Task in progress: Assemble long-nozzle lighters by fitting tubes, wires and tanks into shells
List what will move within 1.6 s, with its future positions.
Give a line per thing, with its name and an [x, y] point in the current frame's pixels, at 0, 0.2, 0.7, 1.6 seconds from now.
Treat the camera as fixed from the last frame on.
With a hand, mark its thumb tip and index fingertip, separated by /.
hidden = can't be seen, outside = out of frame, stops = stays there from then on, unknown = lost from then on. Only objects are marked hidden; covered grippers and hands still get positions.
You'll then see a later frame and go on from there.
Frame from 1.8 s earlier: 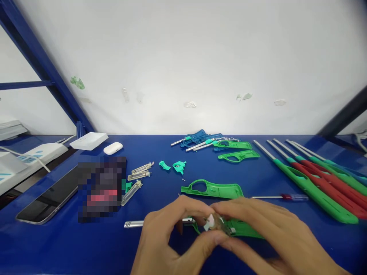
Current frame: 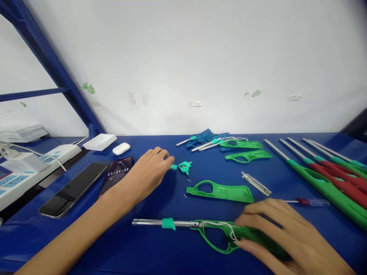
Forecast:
small teal trigger piece: [173, 167] [189, 186] [222, 233] [222, 228]
green lighter shell with metal nozzle and wires: [225, 233] [226, 233] [233, 229] [234, 227]
left hand: [174, 174]/[175, 160] [175, 181]/[185, 183] [204, 229]/[226, 234] [200, 228]/[222, 221]
right hand: [240, 235]/[236, 227] [239, 238]/[239, 231] [244, 238]/[240, 235] [245, 236]/[238, 236]

